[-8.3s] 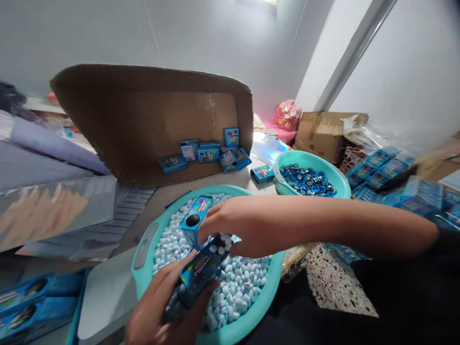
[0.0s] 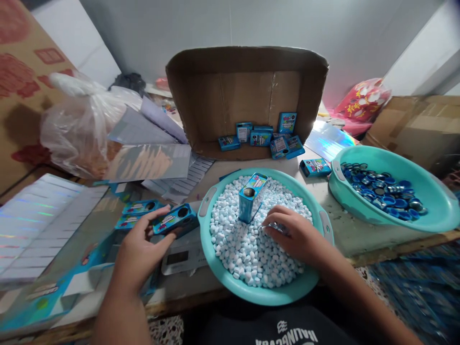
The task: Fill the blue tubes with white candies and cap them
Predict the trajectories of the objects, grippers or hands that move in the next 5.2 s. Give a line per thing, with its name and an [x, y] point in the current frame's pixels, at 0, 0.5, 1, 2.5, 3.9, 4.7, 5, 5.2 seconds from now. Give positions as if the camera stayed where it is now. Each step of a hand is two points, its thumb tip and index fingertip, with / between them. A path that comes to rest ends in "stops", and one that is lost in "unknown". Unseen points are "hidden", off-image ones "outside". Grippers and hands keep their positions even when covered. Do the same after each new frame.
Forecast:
blue candy tin: [175, 221] [175, 220] [175, 220] [141, 231] [151, 231] stops
blue candy tin: [252, 197] [252, 197] [252, 197] [252, 197] [245, 203] [243, 190] [248, 196] [250, 197]
right hand: [268, 228]/[263, 231] [267, 225]/[263, 230] [267, 225]/[264, 230] [266, 226]/[263, 231] [259, 233]/[265, 202] [263, 188]/[251, 197] unknown

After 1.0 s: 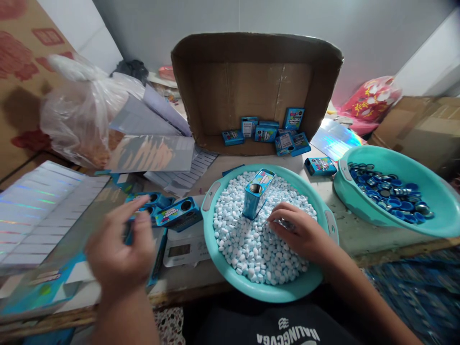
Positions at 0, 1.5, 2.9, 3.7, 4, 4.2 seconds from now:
blue candy tin: [179, 214] [144, 223] [155, 224] stops
blue candy tin: [258, 194] [258, 194] [251, 199] [248, 186] [254, 192] [255, 193]
left hand: [163, 213]/[164, 193] [163, 217]/[140, 198] [258, 207]/[249, 188] [265, 202]/[240, 171] [265, 207]/[245, 165] [266, 209]/[247, 166]
right hand: [273, 222]/[268, 227] [271, 223]/[268, 228] [264, 230]/[270, 199] [269, 185]/[256, 193] unknown

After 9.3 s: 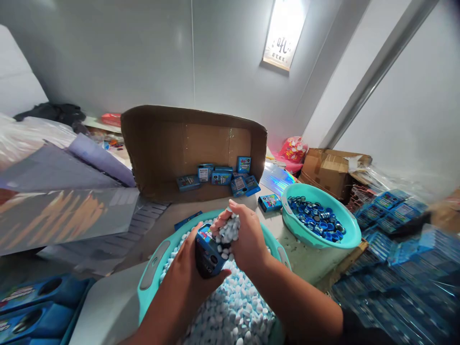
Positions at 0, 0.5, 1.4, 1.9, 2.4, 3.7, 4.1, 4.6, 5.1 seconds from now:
handful of white candies: hidden hidden hidden hidden hidden [237, 220] [221, 232] [225, 243] [228, 248]
right hand: [230, 202]/[225, 217] [220, 219]/[210, 230] [220, 249]/[214, 258] [233, 243]/[215, 241] [230, 247]/[226, 250] [237, 206]/[229, 221] [219, 216]/[216, 234] [227, 223]/[218, 241] [227, 235]/[216, 245]

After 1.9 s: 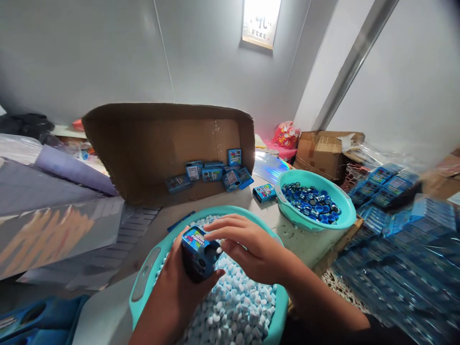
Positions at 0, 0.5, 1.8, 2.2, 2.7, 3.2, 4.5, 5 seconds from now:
handful of white candies: hidden hidden [222, 220] [205, 235] [210, 246] [212, 251] hidden hidden
right hand: [218, 245]/[199, 245] [219, 247]/[215, 251] [220, 205]/[214, 221] [200, 219]/[200, 238] [210, 224]/[203, 244] [211, 238]/[199, 250] [219, 266]/[207, 256] [217, 221]/[200, 219]

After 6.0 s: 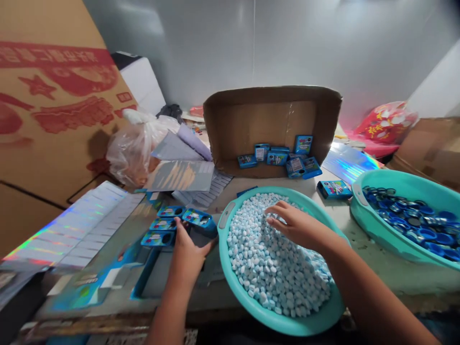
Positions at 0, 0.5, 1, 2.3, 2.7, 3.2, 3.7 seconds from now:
blue candy tin: [199, 223] [201, 224] [201, 224] [201, 224] [199, 223] [196, 223] [235, 209]
left hand: [212, 234]/[179, 216] [178, 285]/[177, 275] [178, 273]/[179, 266] [200, 215]/[197, 215] [234, 223]/[232, 214] [200, 226]/[187, 210] [236, 215]/[239, 194]
right hand: [268, 219]/[264, 217] [270, 226]/[264, 221] [270, 226]/[264, 220] [271, 226]/[265, 219] [271, 226]/[266, 219] [271, 221]/[266, 216] [280, 192]/[266, 200]

